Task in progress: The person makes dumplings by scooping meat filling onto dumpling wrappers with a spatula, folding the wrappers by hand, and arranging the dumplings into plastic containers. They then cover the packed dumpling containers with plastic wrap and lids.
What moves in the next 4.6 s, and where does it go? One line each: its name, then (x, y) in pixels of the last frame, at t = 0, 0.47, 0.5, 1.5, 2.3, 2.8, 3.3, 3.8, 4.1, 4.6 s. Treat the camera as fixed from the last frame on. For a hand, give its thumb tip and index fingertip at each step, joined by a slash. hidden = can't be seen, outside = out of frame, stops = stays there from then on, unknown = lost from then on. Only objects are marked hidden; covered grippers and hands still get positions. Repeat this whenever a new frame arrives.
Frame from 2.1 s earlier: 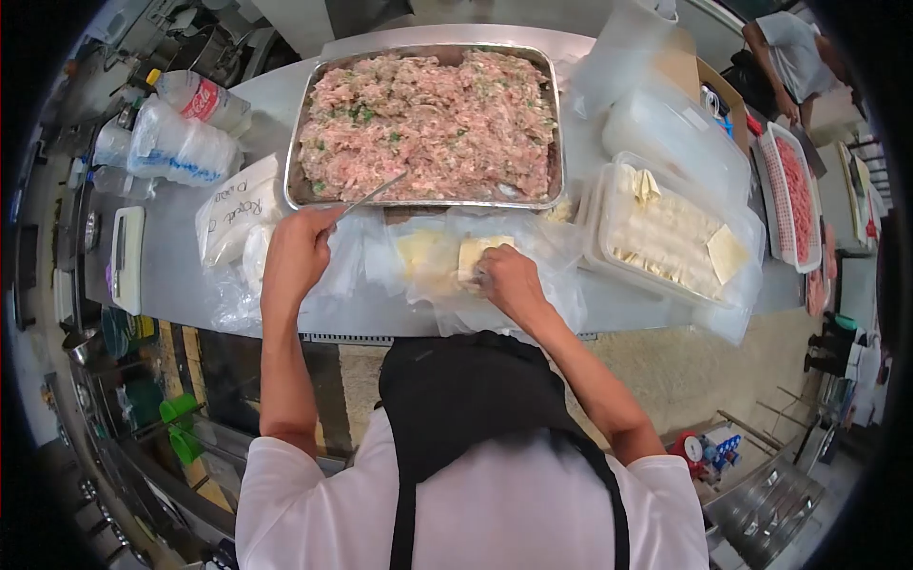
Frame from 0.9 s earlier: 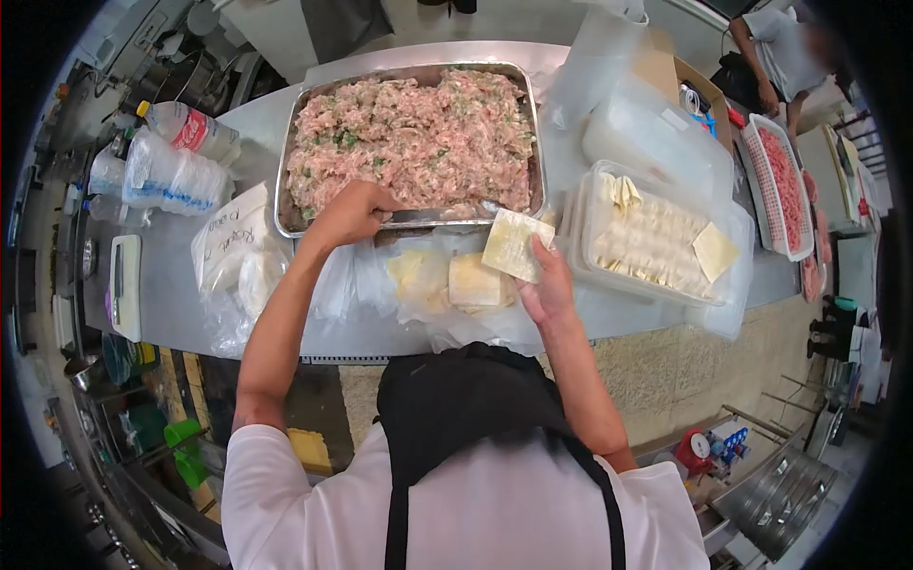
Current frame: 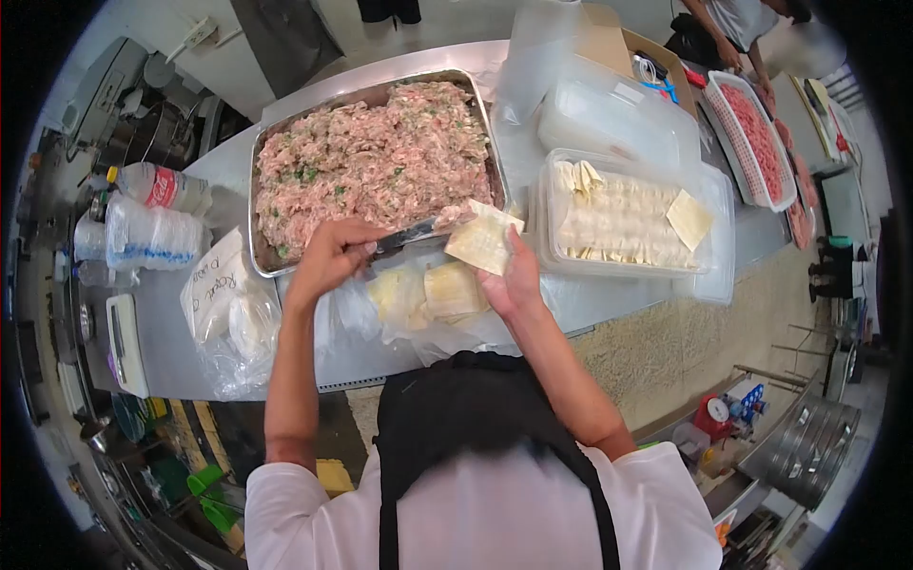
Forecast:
metal spatula knife: (395, 239) (437, 249) (438, 249) (344, 228) (359, 235) (353, 246) (353, 235) (354, 227) (374, 234) (424, 251)
square dumpling wrapper: (484, 238) (477, 217) (476, 217) (602, 236) (601, 174) stops
square dumpling wrapper: hidden hidden hidden hidden hidden (441, 287) (446, 282) (468, 272) (484, 273) (464, 235)
left hand: (373, 259)/(389, 238) (404, 281)/(416, 268) (407, 279)/(420, 267) (306, 295)/(313, 259) (327, 296)/(333, 262) (334, 283)/(334, 255) (327, 256)/(335, 247) (333, 235)/(344, 223) (358, 238)/(367, 230) (397, 274)/(405, 259)
right hand: (509, 223)/(488, 214) (500, 208)/(479, 198) (497, 207)/(476, 197) (589, 221)/(577, 243) (602, 181)/(613, 171) (476, 292)/(472, 279) (450, 304)/(449, 301) (487, 267)/(483, 266) (520, 250)/(484, 245) (490, 222)/(460, 211)

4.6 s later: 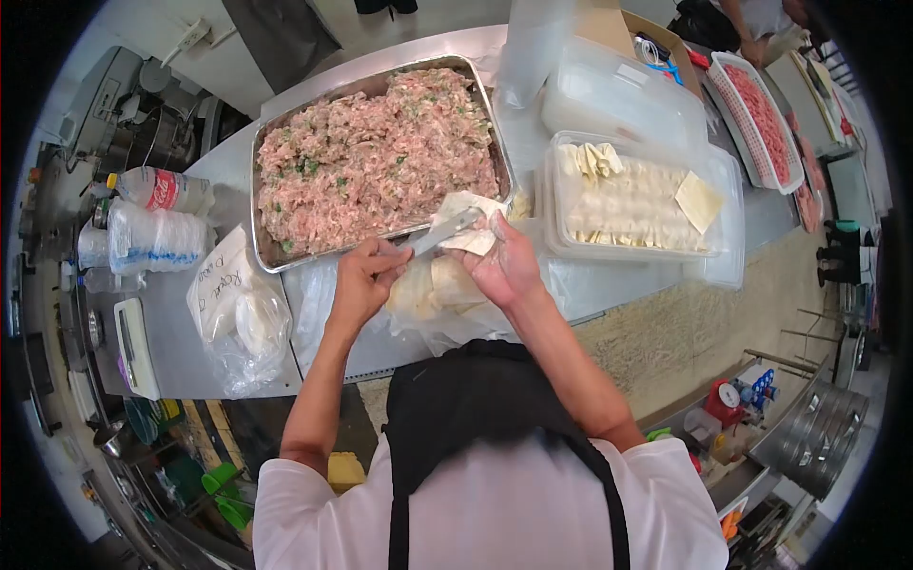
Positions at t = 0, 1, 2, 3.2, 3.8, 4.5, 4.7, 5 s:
metal spatula knife: (429, 239) (447, 257) (367, 248) (506, 203) (553, 157) (475, 170) (372, 244) (279, 340)
square dumpling wrapper: (611, 158) (611, 158) (611, 158) (611, 158) (611, 158) (560, 170) (451, 238) (323, 326)
square dumpling wrapper: (469, 222) (495, 229) (564, 260) (641, 160) (641, 160) (586, 172) (482, 232) (344, 320)
open clear container of dumplings: (633, 198) (633, 198) (633, 198) (633, 198) (638, 201) (603, 225) (517, 277) (387, 347)
left hand: (402, 264)/(410, 249) (406, 285)/(424, 270) (331, 302)/(337, 278) (516, 217)/(512, 221) (557, 184)/(551, 186) (481, 213)/(473, 218) (379, 292)/(376, 288) (287, 360)/(288, 366)
right hand: (495, 208)/(464, 197) (519, 215)/(491, 203) (542, 245)/(539, 261) (743, 205)/(749, 199) (721, 223)/(714, 220) (719, 250)/(723, 230) (656, 283)/(655, 252) (486, 352)/(479, 309)

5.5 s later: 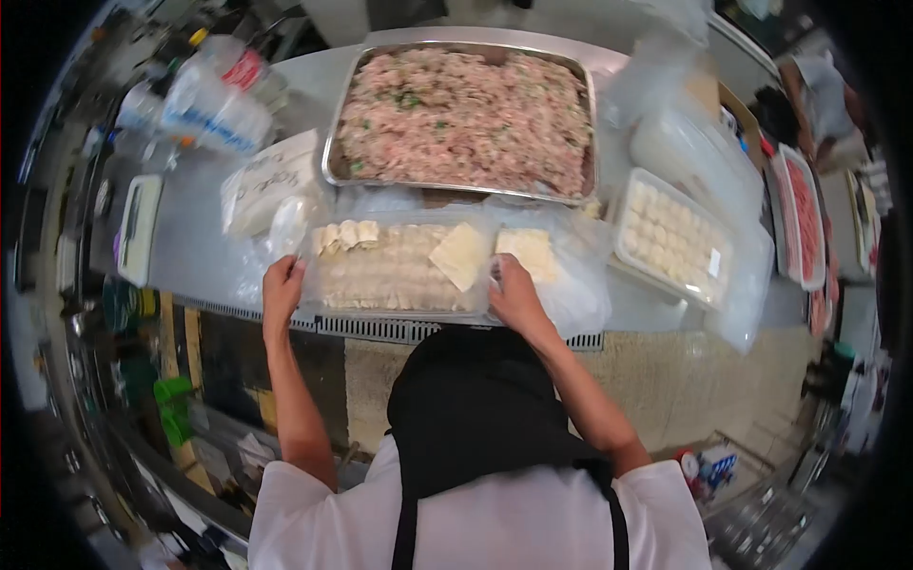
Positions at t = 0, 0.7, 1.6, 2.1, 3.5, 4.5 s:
metal spatula knife: (302, 245) hidden (624, 182) (628, 183) (649, 204) (666, 191)
open clear container of dumplings: (399, 266) (424, 255) stops
lidded dumpling container with white label: (672, 239) (672, 239) (675, 246) (675, 248) (671, 276) (675, 271)
clear plastic lid: (743, 289) (743, 289) (746, 284) (750, 282) (761, 278) (761, 278)
left hand: (303, 263)/(300, 270) (426, 230)/(423, 241) (638, 208)/(608, 213) (643, 212)/(626, 210) (663, 243)/(635, 223) (680, 211)/(648, 204)
right hand: (489, 279)/(490, 265) (732, 312)/(727, 305) (730, 338)/(709, 326) (745, 339)/(729, 326) (732, 337)/(719, 323) (733, 326)/(718, 314)

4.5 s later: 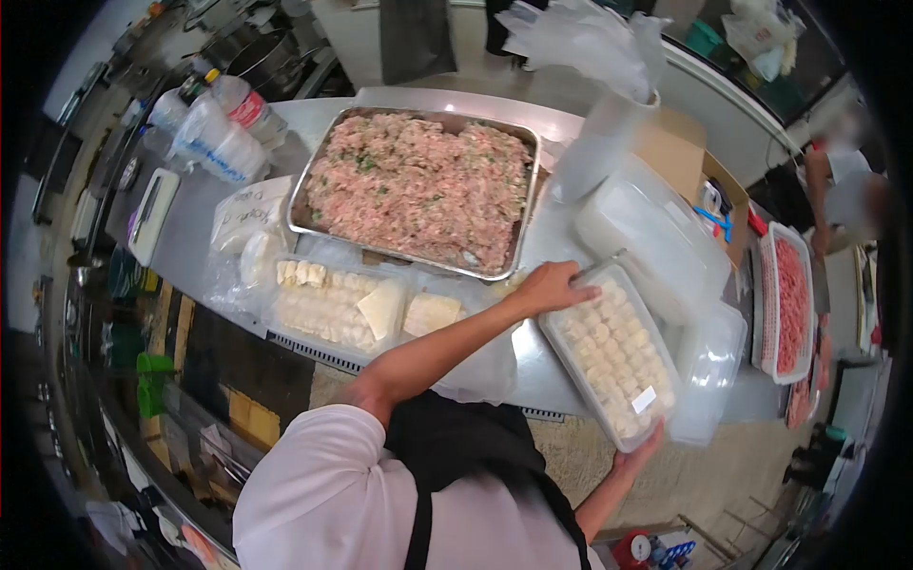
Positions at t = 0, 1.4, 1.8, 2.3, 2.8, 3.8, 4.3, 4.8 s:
metal spatula knife: (589, 272) (603, 281) (611, 262) (616, 247) (611, 253) (636, 343) (588, 334) (294, 288)
lidded dumpling container with white label: (611, 355) (623, 373) (614, 380) (613, 381) (615, 380) (650, 378) (660, 373) (657, 374)
stack of empty clear containers: (653, 237) (653, 237) (653, 237) (647, 244) (632, 229) stops
left hand: (599, 295)/(571, 284) (606, 303)/(586, 292) (609, 283)/(598, 267) (613, 258)/(604, 248) (596, 256)/(590, 260) (633, 355)/(639, 340) (587, 347)/(595, 343) (304, 300)/(309, 295)
right hand: (663, 421)/(654, 405) (642, 441)/(637, 423) (637, 450)/(634, 431) (639, 451)/(636, 431) (639, 449)/(637, 430) (645, 447)/(646, 430) (645, 459)/(644, 435) (473, 348)/(474, 347)

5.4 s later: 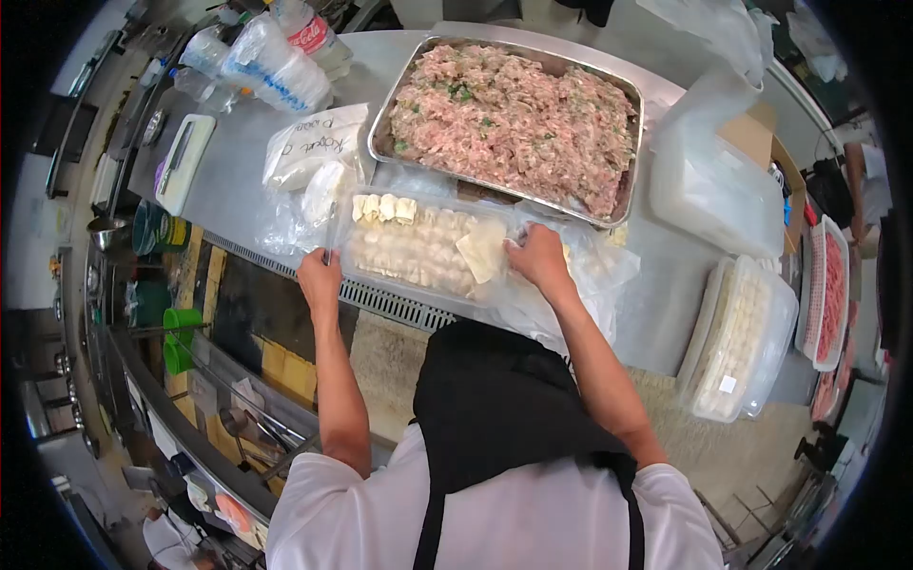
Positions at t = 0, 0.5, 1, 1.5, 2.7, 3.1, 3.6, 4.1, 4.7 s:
metal spatula knife: (330, 242) (332, 258) (478, 223) (651, 246) (629, 242) (655, 236) (664, 236) (656, 233) (682, 258)
open clear container of dumplings: (422, 249) (437, 257) (583, 307) (645, 328) (646, 313) (646, 315) (651, 316) (650, 316) (655, 323)
left hand: (333, 251)/(326, 257) (343, 268)/(315, 258) (491, 245)/(464, 211) (644, 255)/(650, 234) (617, 257)/(619, 246) (641, 236)/(653, 229) (647, 237)/(656, 233) (638, 236)/(646, 233) (678, 266)/(674, 261)
right hand: (507, 242)/(523, 242) (526, 259)/(538, 253) (654, 382)/(660, 375) (656, 402)/(657, 401) (669, 407)/(665, 400) (659, 409)/(657, 403) (700, 432)/(693, 416) (707, 417)/(698, 400) (710, 420)/(703, 402)

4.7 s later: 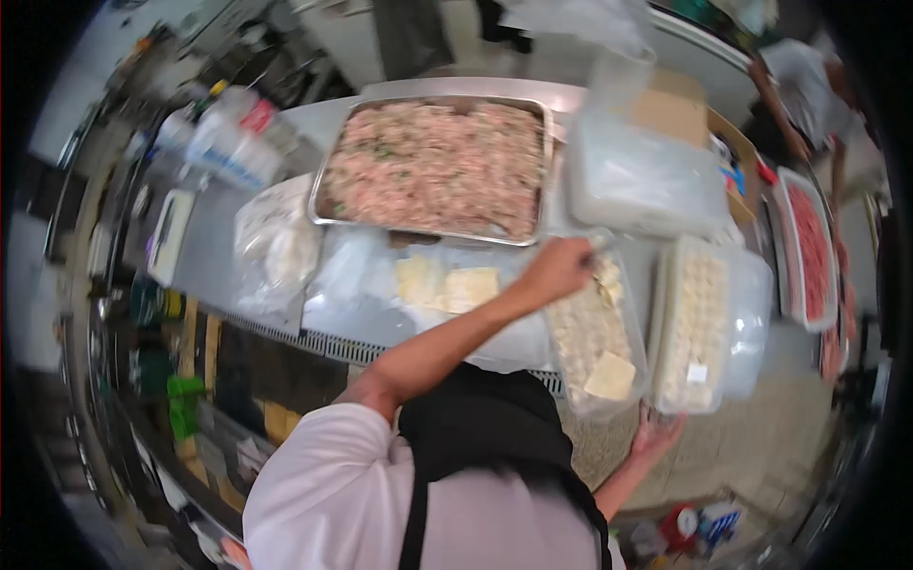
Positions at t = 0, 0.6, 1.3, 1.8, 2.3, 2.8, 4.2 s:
metal spatula knife: (595, 255) (326, 224) (240, 274) (204, 287) (211, 281) (224, 287) (693, 234)
lidded dumpling container with white label: (693, 326) (686, 322) (677, 316) (677, 316) (677, 316) (677, 316) (693, 329)
plastic bag of wrappers with handwriting: (277, 242) (277, 242) (272, 238) (249, 242) (237, 240) (238, 244) (257, 250)
left hand: (591, 264)/(588, 260) (331, 230)/(330, 229) (246, 288)/(244, 294) (218, 287)/(210, 295) (226, 282)/(217, 289) (234, 290)/(229, 302) (698, 258)/(676, 246)
right hand: (687, 414)/(680, 398) (684, 386)/(700, 377) (287, 263)/(307, 233) (263, 271)/(271, 241) (262, 256)/(252, 227) (272, 247)/(266, 223) (687, 399)/(684, 388)

